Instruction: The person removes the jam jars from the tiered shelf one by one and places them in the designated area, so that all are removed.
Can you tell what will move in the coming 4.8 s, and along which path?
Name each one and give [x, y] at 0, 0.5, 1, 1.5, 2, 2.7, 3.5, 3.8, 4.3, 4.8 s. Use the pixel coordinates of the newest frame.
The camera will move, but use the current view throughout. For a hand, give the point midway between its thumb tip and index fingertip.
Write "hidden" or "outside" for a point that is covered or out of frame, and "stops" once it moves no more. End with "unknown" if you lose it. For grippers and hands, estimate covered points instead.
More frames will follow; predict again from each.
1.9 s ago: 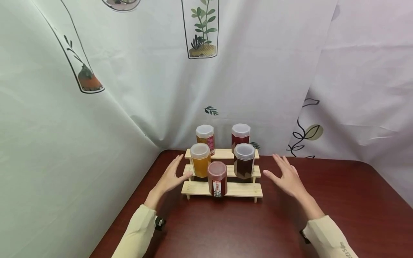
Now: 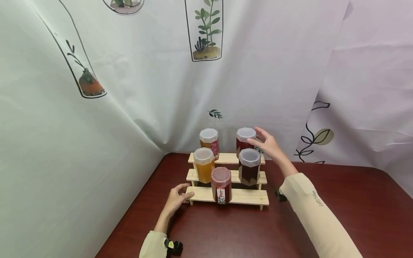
red jam jar with white lid: [245, 141] [245, 141] [245, 141] [253, 139] [280, 140] [320, 157] [316, 168] [310, 169] [297, 169] [292, 170]
right hand: [251, 134] [247, 134] [247, 133] [256, 131] [285, 128] [328, 148] [324, 159] [318, 160] [304, 160] [298, 163]

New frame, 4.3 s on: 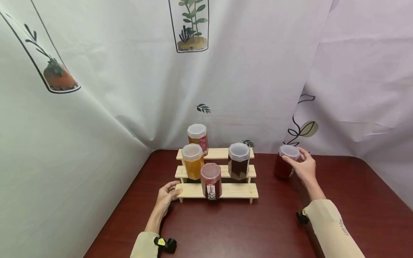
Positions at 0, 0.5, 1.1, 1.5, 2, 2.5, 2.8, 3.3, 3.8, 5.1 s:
right hand: [292, 152] [286, 155] [287, 155] [289, 151] [279, 135] [252, 120] [236, 115] [210, 117] [199, 125] [195, 131]

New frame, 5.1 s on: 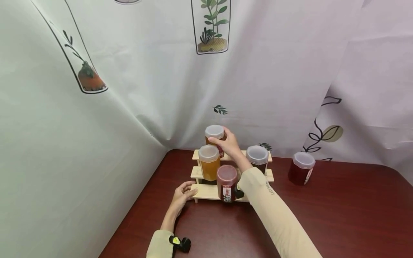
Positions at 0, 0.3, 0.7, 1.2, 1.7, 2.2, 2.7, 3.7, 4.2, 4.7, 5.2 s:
amber jam jar with pink label: [215, 140] [217, 140] [219, 135] [228, 121] [264, 116] [298, 121] [332, 131] [346, 155] [343, 166] [337, 175] [338, 175]
right hand: [212, 132] [214, 132] [217, 125] [225, 110] [263, 101] [301, 108] [336, 119] [350, 145] [349, 155] [343, 165] [343, 166]

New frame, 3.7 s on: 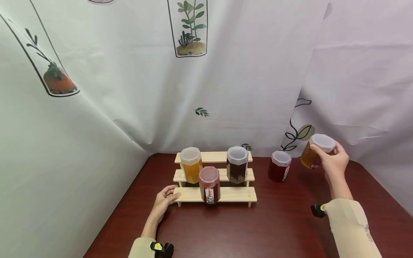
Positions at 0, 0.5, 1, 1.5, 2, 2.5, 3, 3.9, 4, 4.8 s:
amber jam jar with pink label: [317, 152] [316, 162] [311, 171] stops
right hand: [321, 143] [320, 152] [316, 161] [315, 163] [319, 160] [315, 147] [289, 146] [242, 156] [240, 156] [238, 155]

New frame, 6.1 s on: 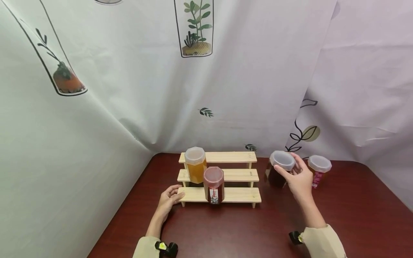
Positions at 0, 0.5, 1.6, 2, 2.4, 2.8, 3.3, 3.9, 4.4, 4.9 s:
dark brown jam jar: [279, 170] [288, 179] [288, 187] stops
right hand: [283, 161] [293, 169] [291, 179] [291, 178] [293, 174] [283, 168] [236, 158] [195, 155] stops

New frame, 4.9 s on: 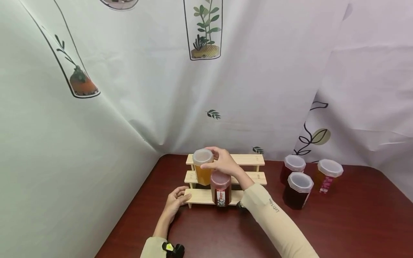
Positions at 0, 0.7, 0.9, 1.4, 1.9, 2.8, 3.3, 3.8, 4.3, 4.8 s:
yellow jam jar: [204, 167] [219, 152] [232, 148] [280, 141] [330, 150] [348, 190] [337, 197] stops
right hand: [200, 158] [219, 142] [232, 138] [283, 128] [337, 137] [354, 179] [341, 190] [343, 188] [348, 183] [326, 170]

